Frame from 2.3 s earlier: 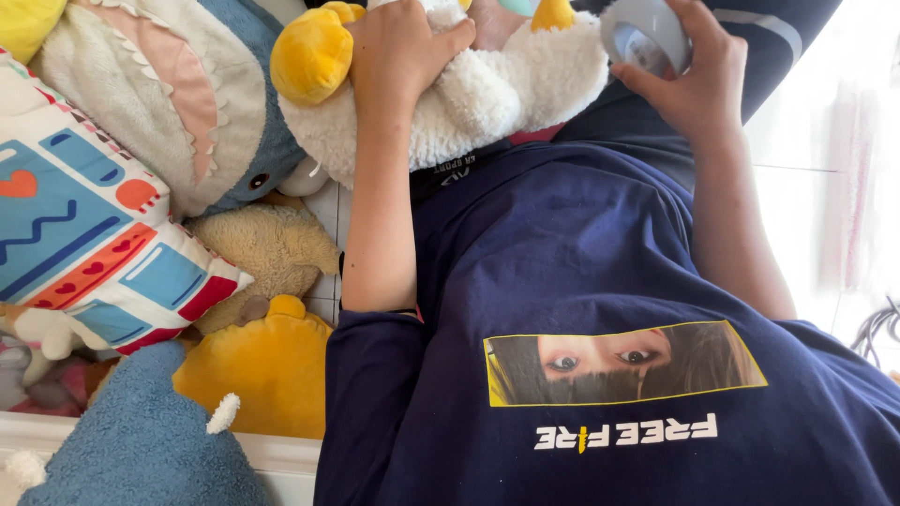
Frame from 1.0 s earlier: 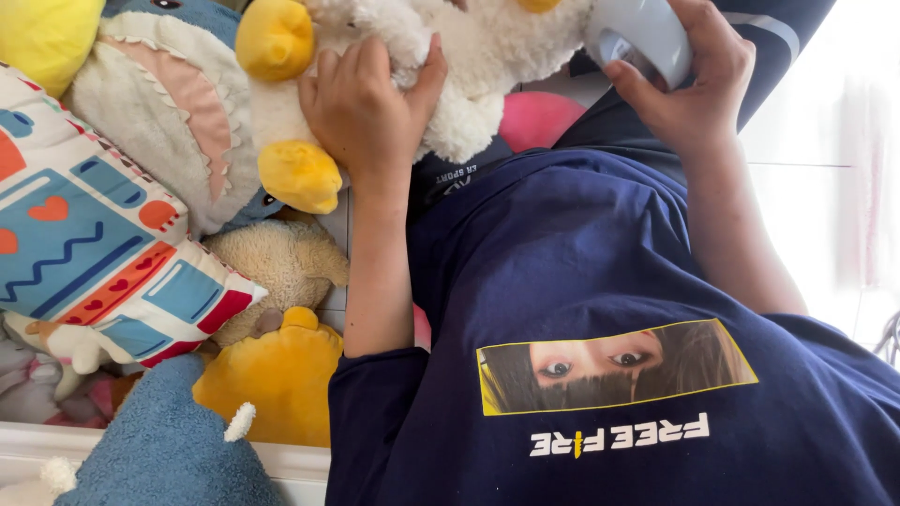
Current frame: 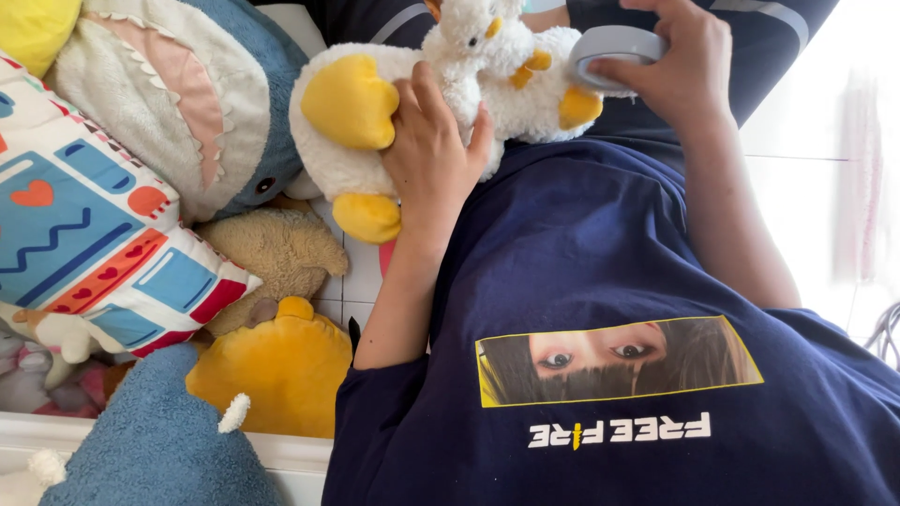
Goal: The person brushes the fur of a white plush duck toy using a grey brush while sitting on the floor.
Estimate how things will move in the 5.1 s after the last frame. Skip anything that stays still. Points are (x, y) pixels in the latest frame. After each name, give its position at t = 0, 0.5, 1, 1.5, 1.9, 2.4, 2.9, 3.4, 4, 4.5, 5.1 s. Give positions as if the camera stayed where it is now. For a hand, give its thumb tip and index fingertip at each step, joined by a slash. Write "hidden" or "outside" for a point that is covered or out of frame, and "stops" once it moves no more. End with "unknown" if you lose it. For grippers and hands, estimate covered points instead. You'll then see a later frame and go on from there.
grey scrub brush: (616, 59) (615, 70) (632, 40) (616, 22) (628, 23) (646, 25) (634, 29) (639, 31) (572, 54) (542, 85) (551, 59)
left hand: (481, 103)/(421, 66) (481, 86)/(461, 26) (494, 45)/outside (490, 75)/(464, 47) (501, 89)/(473, 55) (504, 94)/(474, 60) (511, 94)/(482, 57) (512, 102)/(506, 59) (520, 98)/(499, 52) (518, 99)/(494, 45) (503, 85)/(476, 43)
right hand: (590, 65)/(626, 8) (585, 72)/(626, 5) (597, 55)/(655, 26) (592, 35)/outside (616, 23)/outside (616, 6)/outside (600, 22)/outside (602, 32)/outside (546, 106)/(586, 36) (517, 137)/(535, 78) (521, 97)/(558, 38)

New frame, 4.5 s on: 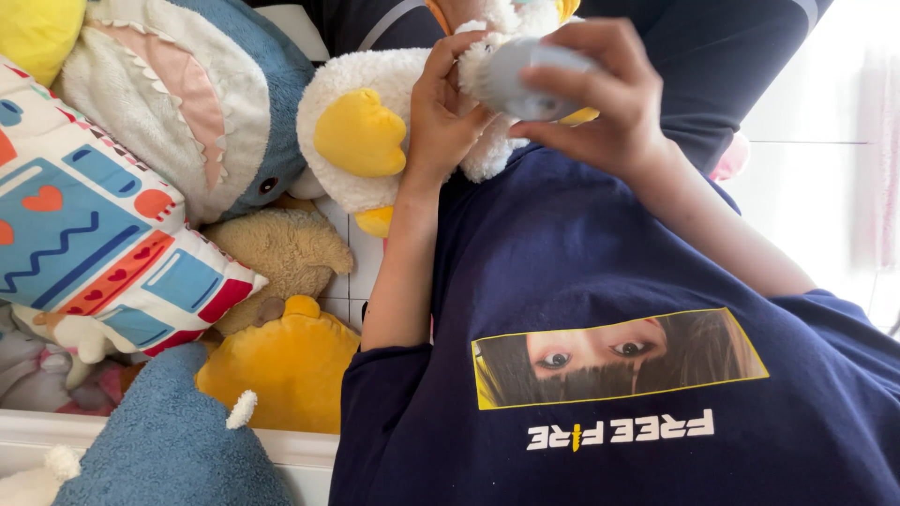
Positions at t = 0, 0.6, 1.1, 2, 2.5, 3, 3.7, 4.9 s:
grey scrub brush: (534, 79) (544, 51) (543, 54) (533, 69) (532, 68) (558, 41) (605, 9) (548, 62)
left hand: (513, 93)/(486, 38) (497, 79)/(467, 38) (483, 72)/(457, 39) (477, 72)/(450, 34) (480, 79)/(448, 38) (484, 86)/(456, 39) (480, 80)/(451, 36) (482, 86)/(456, 42)
right hand: (511, 131)/(527, 71) (515, 91)/(550, 29) (513, 86)/(552, 29) (508, 107)/(534, 63) (511, 104)/(534, 64) (526, 76)/(563, 23) (569, 30)/outside (516, 103)/(553, 38)

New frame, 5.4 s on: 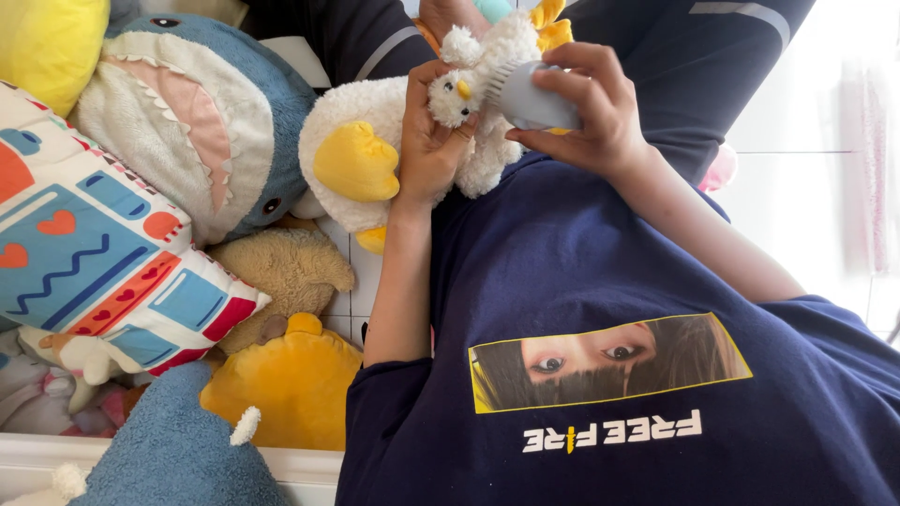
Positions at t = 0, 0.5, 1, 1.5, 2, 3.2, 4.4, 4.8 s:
grey scrub brush: (534, 96) (548, 80) (542, 83) (559, 74) (553, 76) (588, 41) (549, 101) (550, 82)
left hand: (476, 111)/(452, 73) (478, 111)/(455, 70) (480, 114)/(458, 72) (483, 118)/(473, 74) (477, 128)/(488, 84) (492, 114)/(473, 75) (494, 123)/(463, 75) (501, 114)/(489, 77)
right hand: (507, 135)/(540, 74) (516, 118)/(570, 47) (513, 122)/(551, 70) (521, 116)/(574, 56) (519, 119)/(569, 62) (554, 62)/(614, 18) (518, 150)/(580, 72) (517, 121)/(577, 52)

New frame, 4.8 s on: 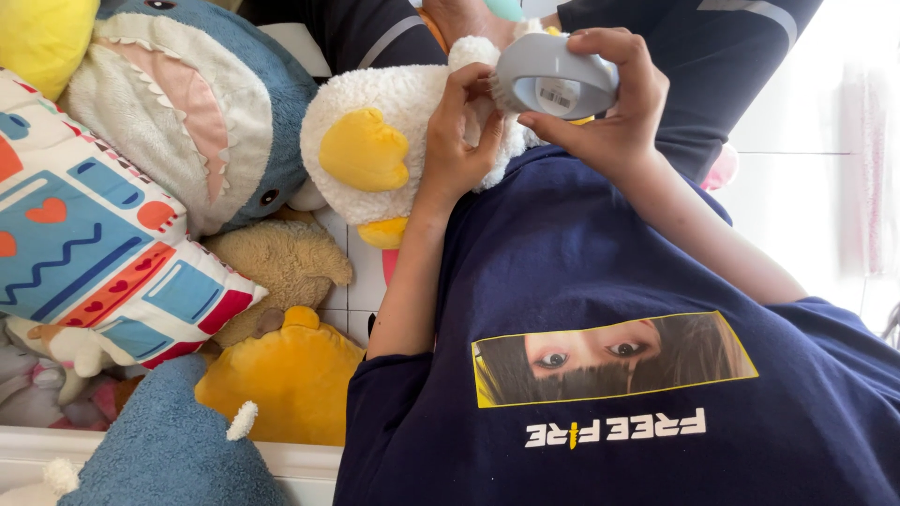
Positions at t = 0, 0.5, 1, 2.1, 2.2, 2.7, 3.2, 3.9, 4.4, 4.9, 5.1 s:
grey scrub brush: (553, 79) (567, 63) (588, 55) (602, 51) (569, 83) (552, 84) (558, 66) (552, 97) (548, 97) (564, 85) (583, 78)
left hand: (502, 110)/(491, 73) (517, 117)/(479, 68) (511, 117)/(493, 77) (511, 119)/(497, 82) (510, 122)/(498, 82) (501, 115)/(496, 67) (478, 102)/(488, 65) (472, 85)/(489, 65) (477, 86)/(490, 67) stops
right hand: (518, 117)/(580, 49) (547, 100)/(602, 28) (561, 87)/(623, 20) (571, 79)/(633, 17) (543, 124)/(593, 49) (518, 121)/(566, 52) (524, 95)/(573, 25) (523, 135)/(564, 66) (521, 132)/(562, 73) (536, 107)/(581, 51) (552, 103)/(604, 40)

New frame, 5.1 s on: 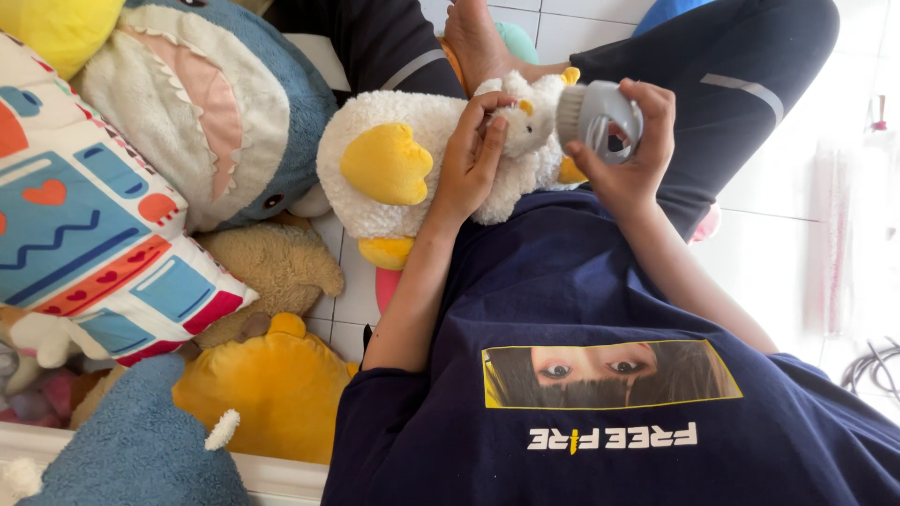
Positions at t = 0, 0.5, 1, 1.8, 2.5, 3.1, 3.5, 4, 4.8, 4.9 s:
white plush duck with duckling: (456, 156) (458, 154) (464, 157) (465, 161) (471, 161) stops
grey scrub brush: (599, 121) (597, 133) (603, 131) (590, 139) (566, 153) (640, 102) (621, 101) (637, 93) (585, 136) (605, 111)
left hand: (502, 119)/(516, 102) (510, 118)/(523, 99) (520, 119)/(532, 100) (516, 127)/(525, 103) (520, 137)/(521, 101) (532, 136)/(532, 103) (535, 147)/(510, 115) (540, 160)/(505, 120) (527, 167)/(498, 119) (532, 163)/(498, 118)
right hand: (567, 141)/(623, 89) (568, 162)/(621, 103) (577, 157)/(630, 101) (580, 158)/(618, 124) (539, 196)/(581, 142) (614, 116)/(682, 79) (597, 116)/(650, 61) (614, 104)/(670, 59) (556, 174)/(621, 124) (580, 147)/(645, 94)

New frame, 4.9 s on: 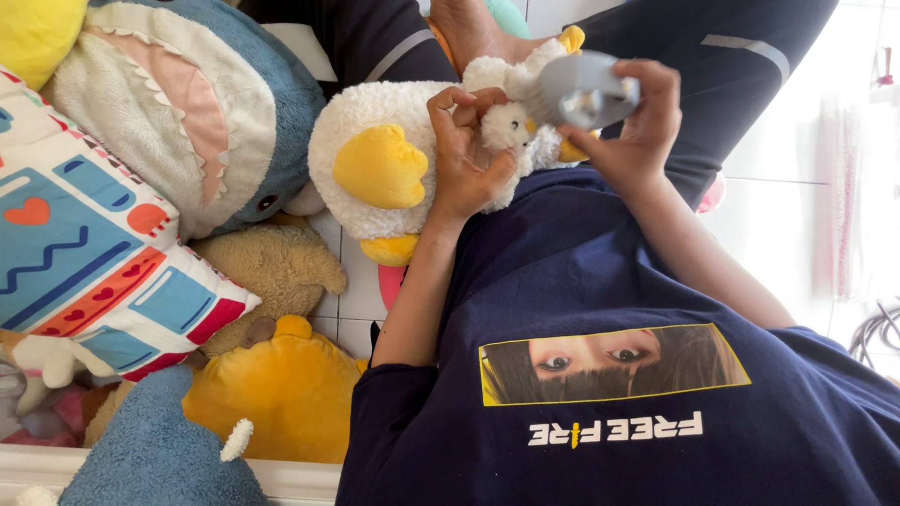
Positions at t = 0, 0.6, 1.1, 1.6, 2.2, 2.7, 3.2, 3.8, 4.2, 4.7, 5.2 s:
grey scrub brush: (582, 91) (602, 73) (577, 96) (571, 96) (570, 83) (564, 85) (572, 79) (611, 56) (596, 63) (592, 71) (603, 66)
left hand: (511, 150)/(473, 106) (510, 156)/(476, 112) (512, 152)/(472, 112) (510, 152)/(472, 109) (506, 133)/(463, 95) (509, 135)/(464, 97) (519, 138)/(471, 107) (512, 139)/(468, 103) (497, 119)/(495, 85) (499, 119)/(499, 86) (480, 112)/(456, 79)
right hand: (559, 130)/(622, 71) (575, 96)/(636, 55) (553, 130)/(609, 77) (546, 131)/(597, 70) (546, 115)/(605, 64) (541, 115)/(586, 60) (546, 106)/(585, 50) (579, 80)/(641, 28) (563, 88)/(630, 37) (558, 102)/(625, 50) (564, 91)/(633, 30)

